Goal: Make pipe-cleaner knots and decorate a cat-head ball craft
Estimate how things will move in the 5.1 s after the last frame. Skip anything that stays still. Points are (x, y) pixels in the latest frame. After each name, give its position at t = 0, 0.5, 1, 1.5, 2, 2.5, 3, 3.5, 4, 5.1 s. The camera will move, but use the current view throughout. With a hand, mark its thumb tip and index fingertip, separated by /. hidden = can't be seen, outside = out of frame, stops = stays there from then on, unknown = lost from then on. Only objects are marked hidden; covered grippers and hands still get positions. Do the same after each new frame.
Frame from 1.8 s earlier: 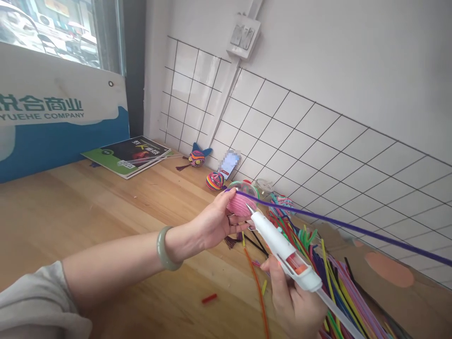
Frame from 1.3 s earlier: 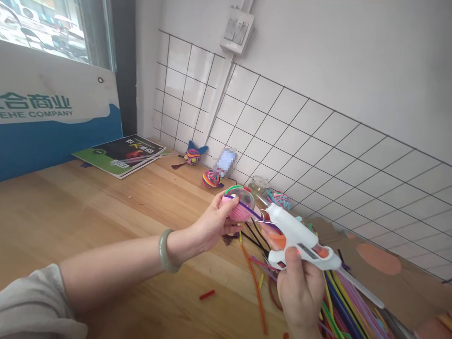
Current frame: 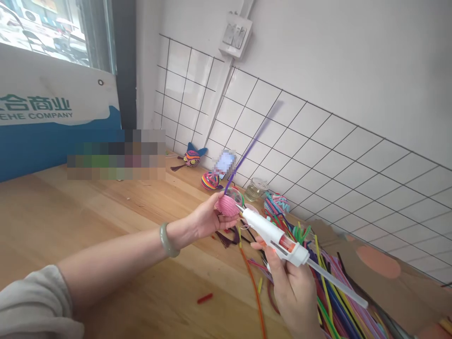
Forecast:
cat-head ball craft: (230, 203) (234, 205) stops
purple pipe cleaner: (250, 146) (322, 172) (324, 193) (322, 192) (324, 198) (324, 201) (325, 199) (325, 206) (324, 206) (324, 187)
left hand: (226, 193)/(236, 204) (232, 196)/(234, 197) stops
right hand: (268, 251)/(258, 241) (263, 252)/(261, 259) (260, 249)/(261, 262) (260, 250)/(261, 262) (261, 250)/(262, 246) (263, 250)/(263, 246) (263, 250)/(262, 245) (262, 250)/(261, 244) (264, 251)/(262, 243) (267, 251)/(265, 250)

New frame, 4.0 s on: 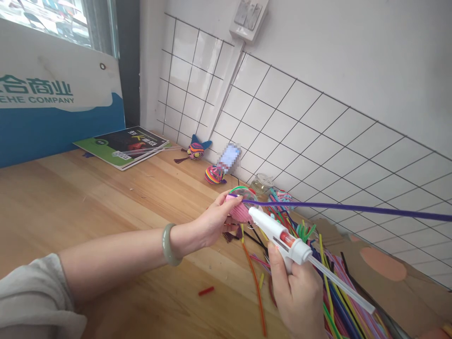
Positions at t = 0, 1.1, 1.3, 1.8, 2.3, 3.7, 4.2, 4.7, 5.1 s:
white hot glue gun: (280, 236) (283, 237) (285, 236) (286, 235) (287, 237) (217, 252) (226, 256) stops
cat-head ball craft: (242, 205) (242, 202) (242, 202) (242, 201) (242, 202) (237, 192) (250, 215) (252, 217) (253, 219)
purple pipe cleaner: (339, 206) (340, 186) (341, 177) (341, 174) (341, 176) (342, 196) (323, 283) (318, 285) (318, 285)
left hand: (242, 196)/(242, 195) (240, 194)/(241, 193) (239, 193)/(239, 194) (239, 192)/(239, 192) (239, 192)/(240, 193) (236, 184)/(239, 182) (256, 213)/(253, 198) (253, 206)/(257, 204) (254, 206)/(260, 209)
right hand: (270, 249)/(268, 240) (274, 249)/(272, 248) (276, 247)/(273, 244) (278, 247)/(273, 246) (277, 248)/(273, 246) (230, 251)/(231, 259) (269, 249)/(267, 239) (269, 246)/(261, 237) (270, 245)/(262, 235)

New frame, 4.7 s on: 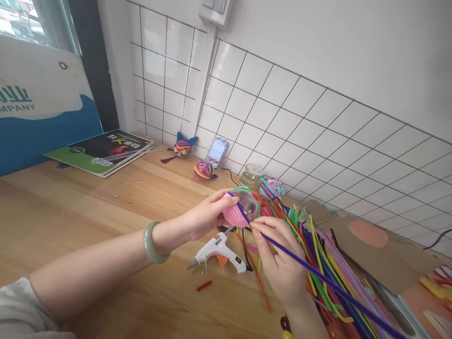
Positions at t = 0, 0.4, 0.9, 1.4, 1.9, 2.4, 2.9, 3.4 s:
purple pipe cleaner: (305, 265) (306, 265) (283, 267) (278, 261) (278, 264) (276, 267) (310, 265) (286, 232)
left hand: (240, 197)/(245, 195) (240, 197)/(248, 200) (241, 198)/(253, 209) (236, 189)/(251, 209) (238, 196)/(251, 208) (254, 218)/(257, 213) (251, 229)/(227, 172) unknown

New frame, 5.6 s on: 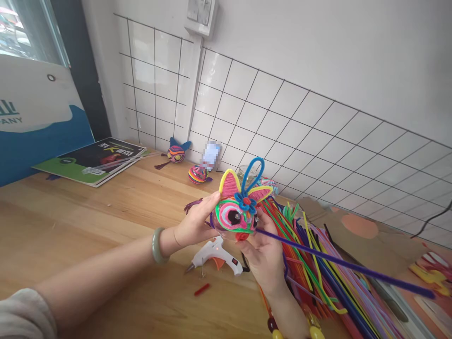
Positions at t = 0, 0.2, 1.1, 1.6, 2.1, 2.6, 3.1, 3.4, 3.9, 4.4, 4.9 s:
purple pipe cleaner: (325, 256) (319, 243) (282, 217) (290, 219) (289, 221) (281, 219) (280, 216) (280, 216) (275, 217) stops
left hand: (227, 235)/(220, 194) (229, 232)/(223, 193) (237, 212)/(240, 201) (238, 213)/(244, 214) (239, 214)/(243, 208) (243, 223)/(223, 181) (242, 230)/(220, 177) (241, 230)/(221, 177) (240, 217)/(241, 200) (240, 218)/(241, 209) (245, 224)/(245, 207)
right hand: (236, 237)/(254, 207) (241, 233)/(254, 205) (255, 218)/(253, 215) (254, 220)/(251, 220) (253, 219)/(252, 221) (251, 219)/(250, 218) (248, 219)/(247, 214) (247, 220)/(247, 214) (252, 219)/(247, 221) (249, 220)/(247, 223) (246, 219)/(245, 222)

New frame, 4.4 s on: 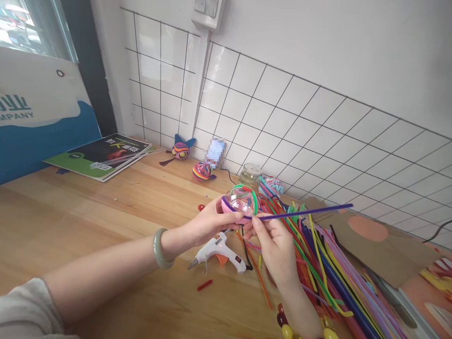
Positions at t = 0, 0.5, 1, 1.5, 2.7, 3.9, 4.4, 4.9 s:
purple pipe cleaner: (285, 216) (282, 216) (278, 216) (288, 217) (276, 219) (261, 204) (248, 194) (239, 190)
right hand: (254, 218)/(252, 221) (252, 217)/(249, 220) (250, 219)/(247, 220) (249, 224)/(247, 224) (247, 227)/(247, 224) (252, 227)/(251, 226) (255, 229)/(248, 219) (255, 229)/(246, 216)

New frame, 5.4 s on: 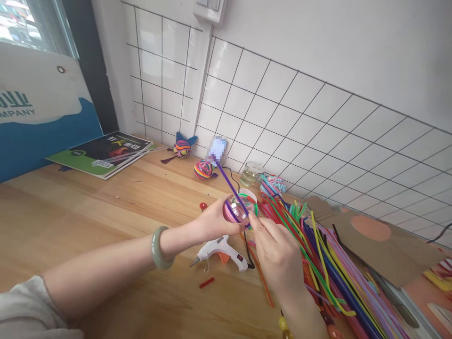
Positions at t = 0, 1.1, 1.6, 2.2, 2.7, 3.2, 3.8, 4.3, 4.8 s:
cat-head ball craft: (239, 210) (238, 210) (239, 211) (238, 210) (240, 211) (237, 202) (225, 179) (241, 188) (232, 181)
purple pipe cleaner: (234, 191) (233, 188) (233, 186) (240, 188) (243, 188) (244, 176) (247, 165) (270, 234) (283, 228)
left hand: (249, 229)/(248, 203) (248, 226)/(249, 214) (249, 226)/(248, 213) (250, 225)/(250, 212) (250, 216)/(251, 202) (238, 199)/(243, 200) (230, 191)/(224, 167) (228, 211)/(238, 197) (231, 202)/(224, 162)
right hand: (258, 228)/(248, 213) (256, 227)/(246, 210) (258, 226)/(247, 208) (254, 227)/(247, 208) (255, 225)/(250, 207) (262, 222)/(257, 220) (224, 251)/(231, 259) (222, 250)/(232, 259) (225, 250)/(229, 256)

